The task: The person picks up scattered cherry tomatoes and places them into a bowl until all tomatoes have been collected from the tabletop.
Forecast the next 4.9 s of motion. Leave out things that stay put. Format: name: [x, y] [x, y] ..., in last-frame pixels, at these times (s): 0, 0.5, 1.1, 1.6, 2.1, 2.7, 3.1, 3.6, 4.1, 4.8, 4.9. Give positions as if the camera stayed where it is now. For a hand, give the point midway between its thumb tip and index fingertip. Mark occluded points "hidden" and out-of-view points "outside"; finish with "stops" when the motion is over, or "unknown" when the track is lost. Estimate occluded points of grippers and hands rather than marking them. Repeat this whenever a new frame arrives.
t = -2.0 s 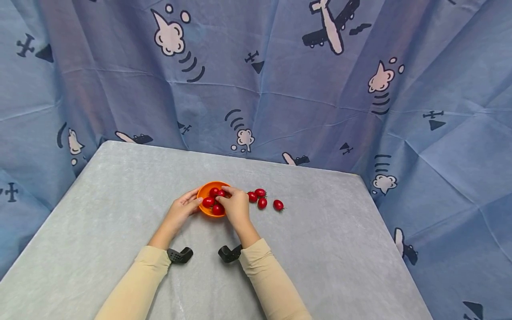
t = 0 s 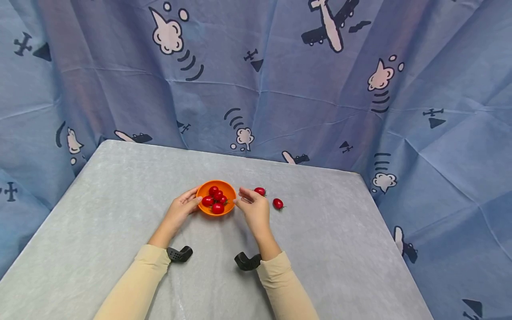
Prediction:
right hand: [245, 194] [257, 195] [266, 196] stops

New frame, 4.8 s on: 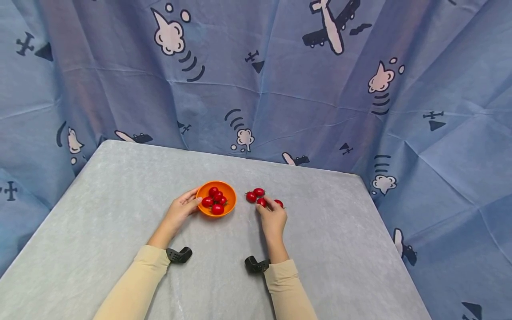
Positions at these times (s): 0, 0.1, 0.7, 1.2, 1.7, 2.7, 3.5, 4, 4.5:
red cherry tomato: [262, 203] [261, 203] [256, 199] [253, 199] [247, 197] [230, 201] [218, 202] [213, 203] [211, 204]
right hand: [269, 199] [268, 199] [264, 196] [260, 195] [254, 196] [237, 196] [225, 198] [220, 200] [219, 201]

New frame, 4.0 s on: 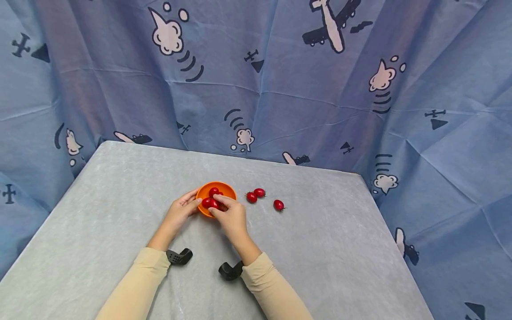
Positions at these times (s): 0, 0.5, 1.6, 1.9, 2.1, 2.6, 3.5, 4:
right hand: [220, 201] [219, 202] [218, 204] [219, 202] [223, 202] [244, 198] [277, 194] [288, 195]

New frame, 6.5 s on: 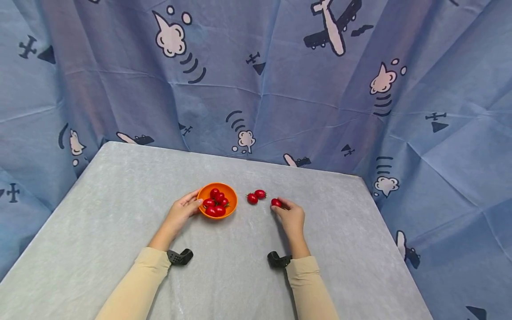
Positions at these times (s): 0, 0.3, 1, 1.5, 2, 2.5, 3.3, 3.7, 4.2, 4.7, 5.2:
red cherry tomato: [276, 204] [271, 201] [254, 198] [241, 197] [230, 200] [224, 202] [220, 204] [219, 205] [221, 205] stops
right hand: [284, 201] [278, 199] [261, 196] [248, 196] [237, 198] [231, 200] [227, 201] [227, 203] [230, 202] [248, 195] [259, 193]

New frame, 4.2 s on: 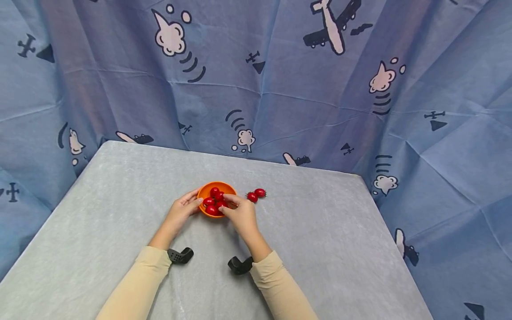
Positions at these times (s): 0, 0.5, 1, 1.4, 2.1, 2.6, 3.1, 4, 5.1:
right hand: [230, 201] [248, 194] [259, 192] [262, 192] [263, 192] [261, 193] [260, 194] stops

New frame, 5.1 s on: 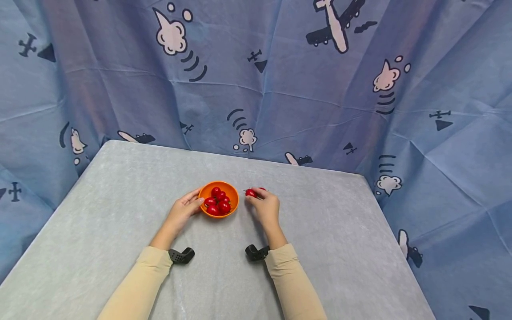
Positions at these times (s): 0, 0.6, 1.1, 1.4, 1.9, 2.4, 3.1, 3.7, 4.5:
red cherry tomato: [250, 193] [248, 190] [243, 189] [239, 189] [235, 189] [231, 193] [229, 194] stops
right hand: [258, 192] [256, 188] [249, 186] [245, 186] [241, 187] [239, 189] stops

